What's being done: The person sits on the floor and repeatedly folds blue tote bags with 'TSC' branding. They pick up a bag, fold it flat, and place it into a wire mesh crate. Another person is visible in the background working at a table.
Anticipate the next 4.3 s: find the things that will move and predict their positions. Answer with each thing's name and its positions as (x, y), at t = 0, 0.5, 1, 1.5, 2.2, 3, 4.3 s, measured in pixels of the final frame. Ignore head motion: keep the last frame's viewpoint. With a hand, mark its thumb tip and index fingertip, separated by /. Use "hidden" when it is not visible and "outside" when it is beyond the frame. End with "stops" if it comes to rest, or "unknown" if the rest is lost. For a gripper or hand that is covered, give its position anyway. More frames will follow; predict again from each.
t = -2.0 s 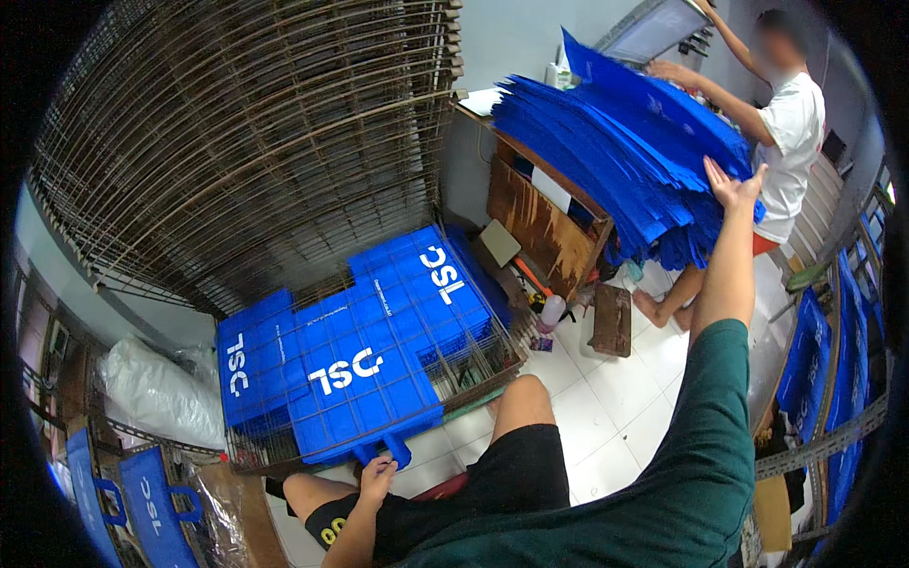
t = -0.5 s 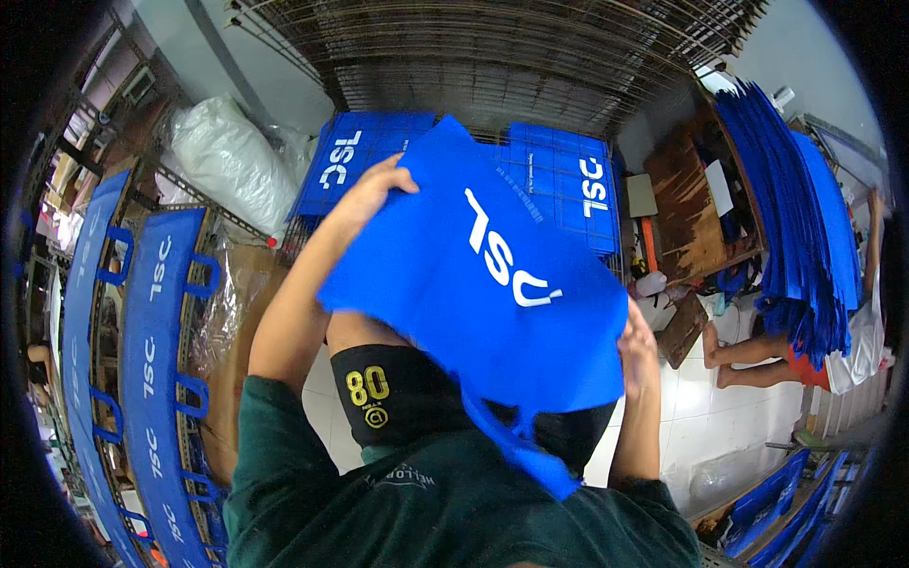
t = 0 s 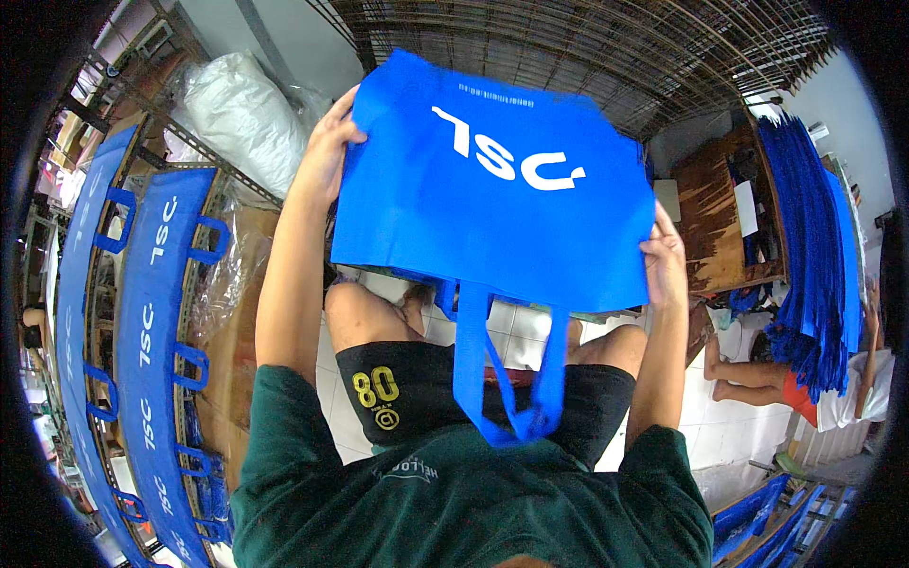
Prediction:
left hand: (369, 133)/(377, 91) (397, 221)/(394, 201) (394, 230)/(389, 215) (393, 230)/(386, 217) (392, 231)/(384, 218) (464, 321)/(465, 297) (460, 298)/(453, 286)
right hand: (642, 247)/(647, 199) (564, 271)/(565, 257) (562, 288)/(564, 276) (564, 288)/(565, 278) (563, 286)/(564, 275) (656, 286)/(655, 293) unknown

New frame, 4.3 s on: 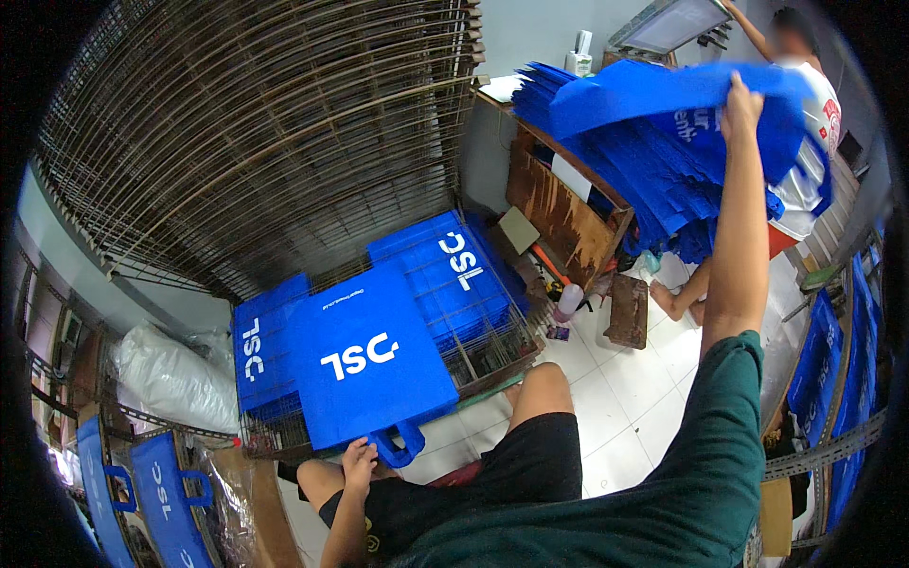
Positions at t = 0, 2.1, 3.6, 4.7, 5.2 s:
blue tote bag with white logo: (682, 106) (194, 396) (266, 355) (268, 344) (268, 344)
left hand: (373, 447)/(367, 440) (111, 383)/(114, 372) (251, 402)/(239, 412) (303, 449)/(290, 441) (337, 448)/(326, 442)
right hand: (728, 72)/(729, 70) (338, 399)/(325, 411) (317, 370)/(323, 358) (424, 354)/(426, 348) (623, 154)/(630, 145)

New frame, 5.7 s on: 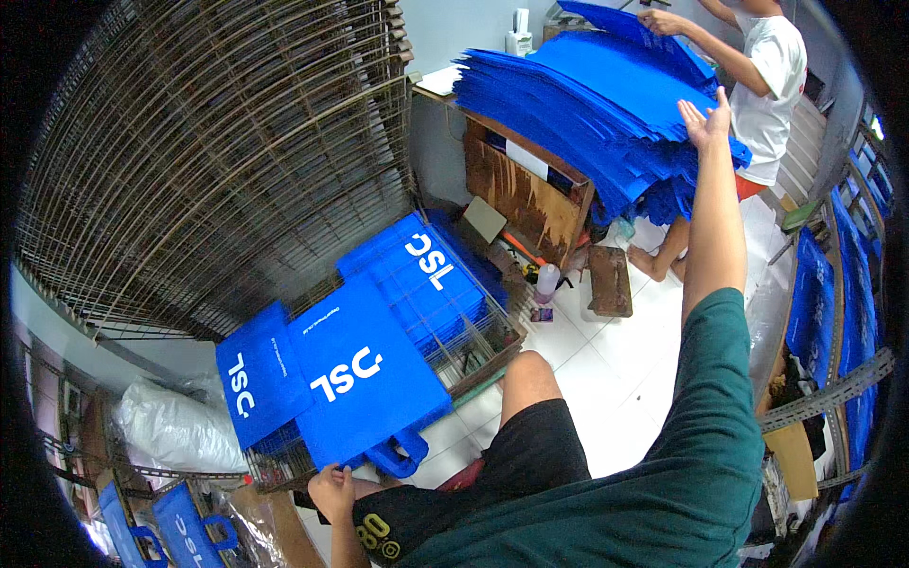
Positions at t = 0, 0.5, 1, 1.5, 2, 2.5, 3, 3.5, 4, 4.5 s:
blue tote bag with white logo: (639, 35) (629, 70) (673, 84) (571, 420) (373, 307) (396, 261) (405, 273) (403, 276) (392, 277) (392, 277)
hinged wire mesh rack shelf: hidden hidden hidden hidden hidden hidden hidden (291, 258) (291, 258) (272, 210)
left hand: (346, 471)/(336, 468) (352, 470)/(342, 469) (437, 363)/(446, 357) (455, 380)/(492, 359) (280, 349)/(288, 340) (364, 334)/(353, 327) (384, 341)/(376, 336) (381, 344)/(379, 340) (352, 315)/(342, 310) (191, 205)/(210, 201)
right hand: (718, 87)/(708, 113) (729, 108)/(720, 108) (755, 86)/(755, 87) (831, 274)/(825, 230) (495, 184)/(491, 176) (503, 256)/(509, 245) (505, 283)/(524, 266) (507, 282)/(509, 274) (511, 281)/(520, 275) (529, 324)/(531, 321)

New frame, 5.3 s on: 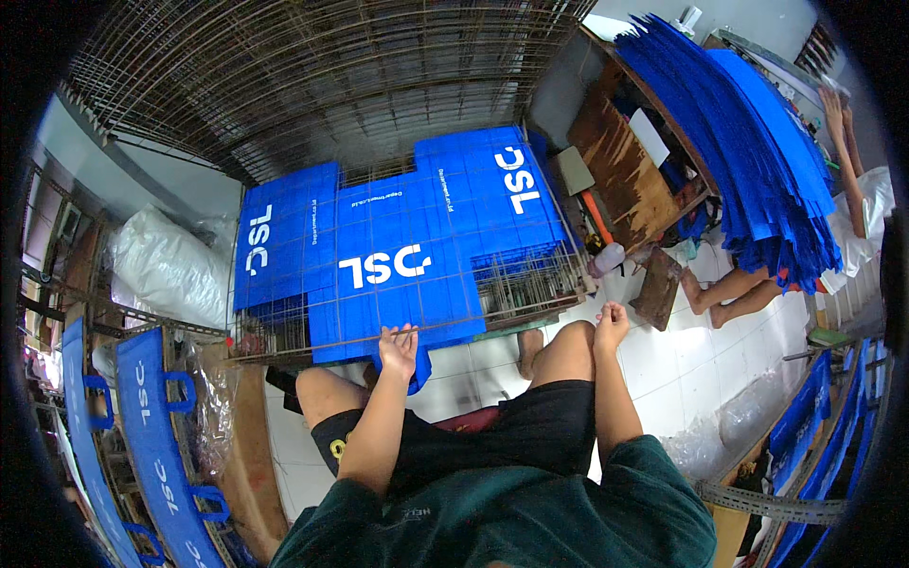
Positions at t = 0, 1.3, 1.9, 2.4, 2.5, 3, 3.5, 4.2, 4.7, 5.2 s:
blue tote bag with white logo: hidden (762, 121) (710, 271) (421, 348) (409, 338) (360, 270) (392, 265) stops
left hand: (381, 325)/(396, 327) (489, 334)/(490, 330) (672, 202)/(675, 155) (306, 280)/(299, 238) (285, 271)/(278, 235) (251, 307)/(241, 278) (322, 331)/(317, 317) (315, 329)/(311, 315) stops
right hand: (606, 304)/(606, 304) (844, 184)/(833, 170) (608, 355)/(625, 312) (579, 383)/(574, 331) (562, 346)/(550, 286) (498, 286)/(503, 240) (490, 303)/(490, 288) stops

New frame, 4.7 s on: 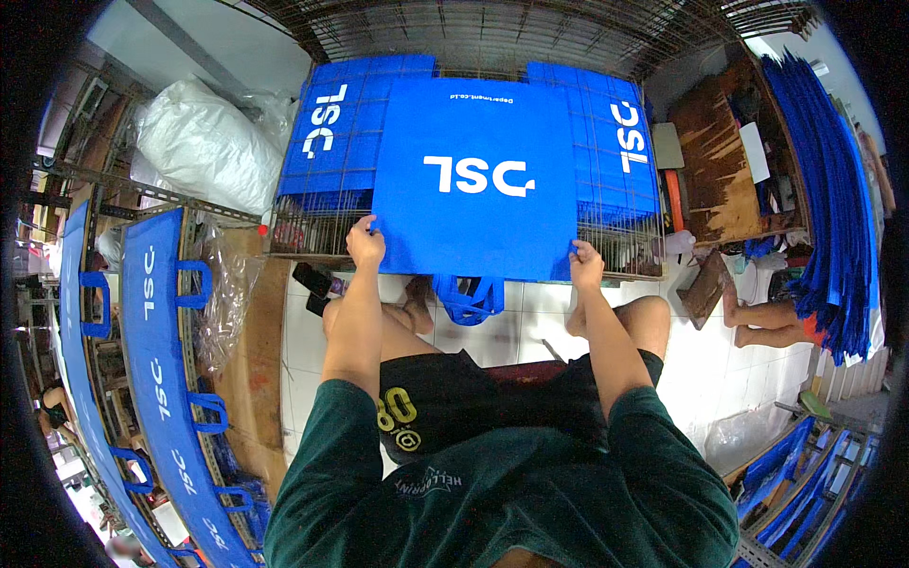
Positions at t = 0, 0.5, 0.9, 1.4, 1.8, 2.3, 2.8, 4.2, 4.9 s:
blue tote bag with white logo: hidden hidden hidden hidden hidden hidden (873, 221) (550, 157) (212, 223)
left hand: (375, 232)/(372, 218) (375, 231)/(372, 217) (376, 226)/(363, 213) (455, 319)/(450, 302) (450, 304)/(442, 290) (444, 309)/(436, 292) (454, 306)/(447, 288) (289, 58)/(308, 34) (54, 215)/(67, 188)
right hand: (571, 254)/(575, 242) (573, 254)/(575, 241) (578, 251)/(582, 241) (703, 238)/(709, 224) unknown

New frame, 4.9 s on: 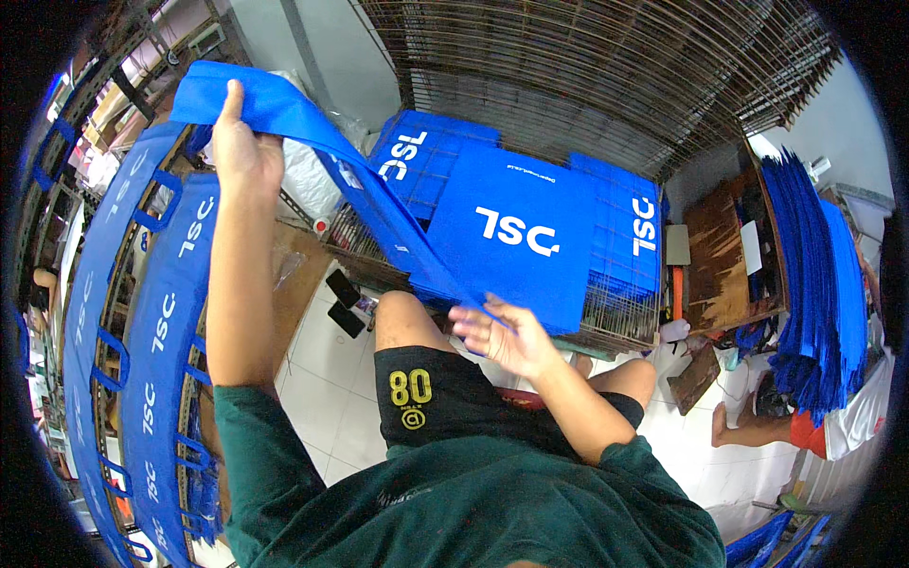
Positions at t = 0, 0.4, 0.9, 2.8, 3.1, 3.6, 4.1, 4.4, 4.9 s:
blue tote bag with white logo: (341, 170) (363, 151) (408, 138) (425, 157) stops
left hand: (235, 83)/(250, 76) (261, 85)/(270, 84) (298, 117)/(307, 115) (377, 242)/(363, 233) (451, 307)/(445, 288) (443, 307)/(438, 301) (432, 304)/(429, 301) (437, 314)/(428, 312) (488, 359)/(483, 343)
right hand: (497, 297)/(470, 294) (501, 164)/(502, 140) (478, 174)/(488, 150) (536, 252)/(541, 252) (582, 295)/(586, 292) (609, 342)/(617, 338) (617, 340)/(624, 335) (625, 335)/(631, 330) (633, 348)/(638, 343)

